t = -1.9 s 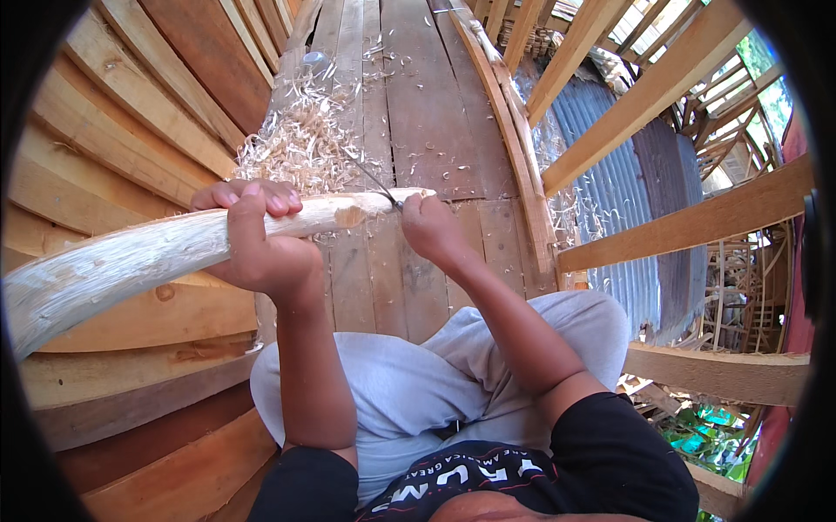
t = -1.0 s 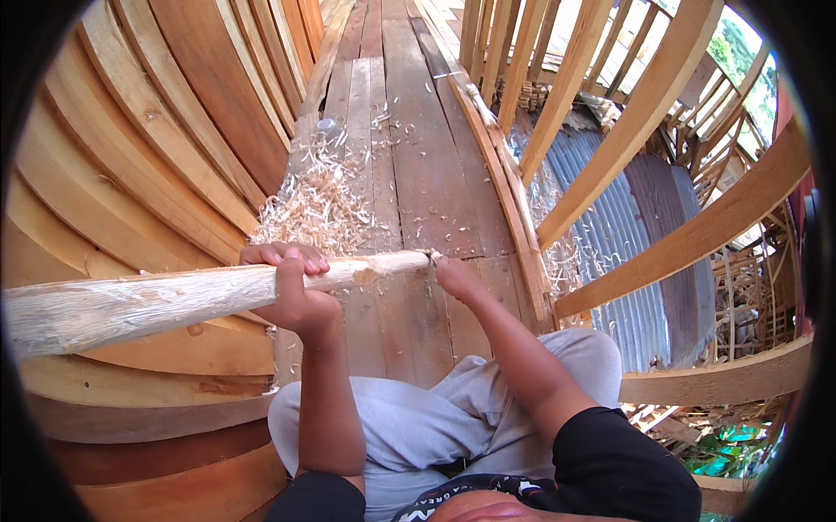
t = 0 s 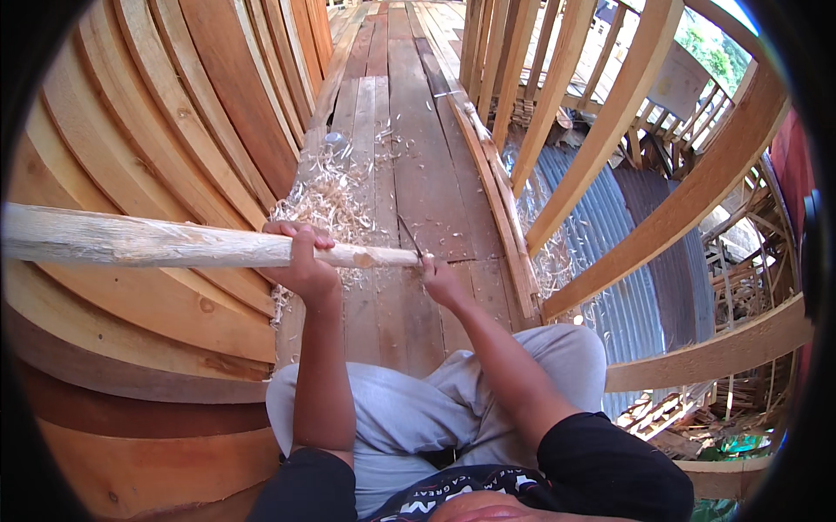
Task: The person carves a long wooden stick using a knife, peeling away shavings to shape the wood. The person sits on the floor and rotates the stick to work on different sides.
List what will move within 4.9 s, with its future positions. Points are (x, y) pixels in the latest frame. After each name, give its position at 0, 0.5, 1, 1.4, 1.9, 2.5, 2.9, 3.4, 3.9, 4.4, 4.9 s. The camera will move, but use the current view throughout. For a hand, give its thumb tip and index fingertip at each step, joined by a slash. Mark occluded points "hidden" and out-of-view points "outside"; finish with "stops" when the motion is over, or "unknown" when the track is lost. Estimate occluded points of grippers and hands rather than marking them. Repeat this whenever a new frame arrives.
carving knife: (414, 244) (382, 252) (422, 261) (431, 262) (423, 250) (417, 252) (423, 256) (423, 244) (427, 255) (419, 252) (427, 253)
right hand: (412, 261)/(415, 275) (405, 268)/(414, 281) (426, 267)/(435, 276) (436, 265)/(448, 272) (435, 264)/(436, 272) (422, 258)/(434, 277) (427, 256)/(440, 273) (427, 254)/(441, 274) (430, 254)/(442, 272) (429, 257)/(446, 268) (435, 255)/(439, 269)

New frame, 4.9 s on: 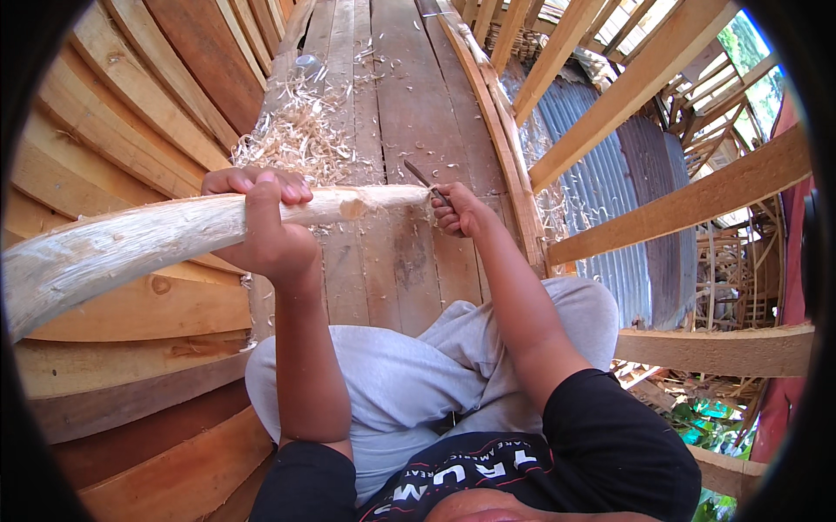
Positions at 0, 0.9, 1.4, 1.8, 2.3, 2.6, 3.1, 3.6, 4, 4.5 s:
carving knife: (427, 183) (474, 164) (460, 174) (483, 138) (417, 184) (449, 186) (433, 180) (416, 177) (420, 181) (424, 180)
right hand: (436, 185)/(441, 202) (483, 149)/(469, 155) (475, 157)/(464, 161) (482, 151)/(479, 146) (431, 204)/(434, 209) (446, 189)/(447, 193) (447, 196)/(445, 193) (426, 189)/(440, 201) (434, 185)/(445, 196) (436, 187)/(446, 192)

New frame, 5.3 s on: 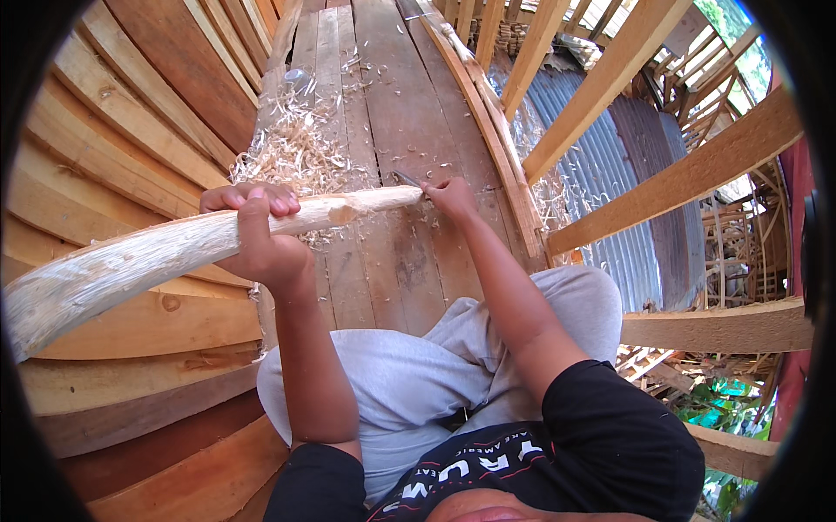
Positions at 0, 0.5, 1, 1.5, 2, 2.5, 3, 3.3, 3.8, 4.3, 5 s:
long peeled wooden stick: (214, 236) (212, 238) (216, 234) (212, 235) (201, 229) (220, 165) (268, 136) (255, 208) (166, 314) (145, 331) (144, 285)
carving knife: (413, 181) (412, 184) (440, 171) (527, 133) (538, 116) (473, 170) (436, 176) (462, 178) (457, 204) (475, 187) (450, 160)
left hand: (256, 193)/(237, 201) (253, 194)/(235, 203) (259, 193)/(240, 200) (258, 192)/(239, 200) (270, 192)/(248, 202) (321, 148)/(298, 155) (351, 127)/(328, 127) (326, 173)/(299, 179) (196, 248)/(174, 264) (178, 260)/(159, 274) (199, 236)/(179, 241)
right hand: (423, 187)/(436, 197) (422, 188)/(428, 199) (438, 164)/(443, 178) (517, 157)/(525, 148) (523, 133)/(543, 118) (468, 167)/(465, 167) (441, 190)/(446, 181) (470, 194)/(477, 181) (482, 219)/(480, 215) (494, 202)/(491, 196) (469, 180)/(468, 177)

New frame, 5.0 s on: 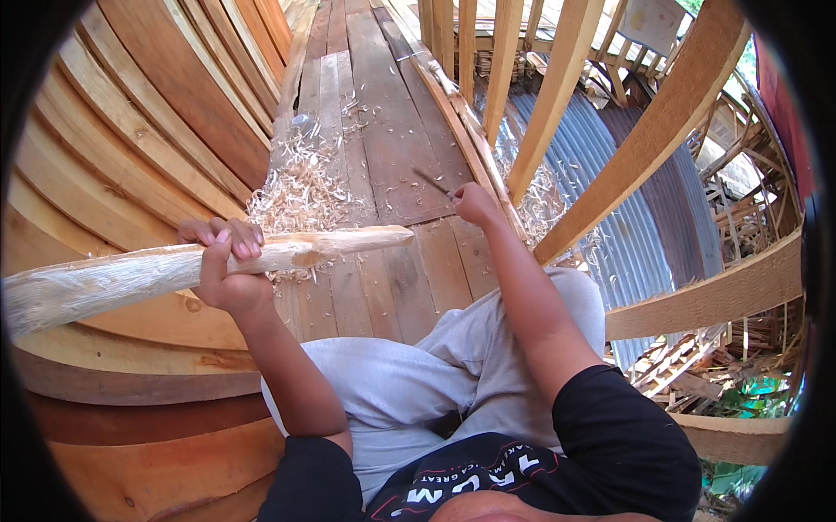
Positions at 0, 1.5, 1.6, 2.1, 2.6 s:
long peeled wooden stick: (180, 266) (205, 245) stops
carving knife: (439, 187) (420, 225) (416, 214) (462, 173) (486, 159)
left hand: (223, 235)/(209, 238) (250, 218)/(234, 221) stops
right hand: (457, 203)/(457, 200) (450, 216)/(446, 220) (443, 213)/(440, 215) (457, 189)/(459, 190) (476, 187)/(485, 177)

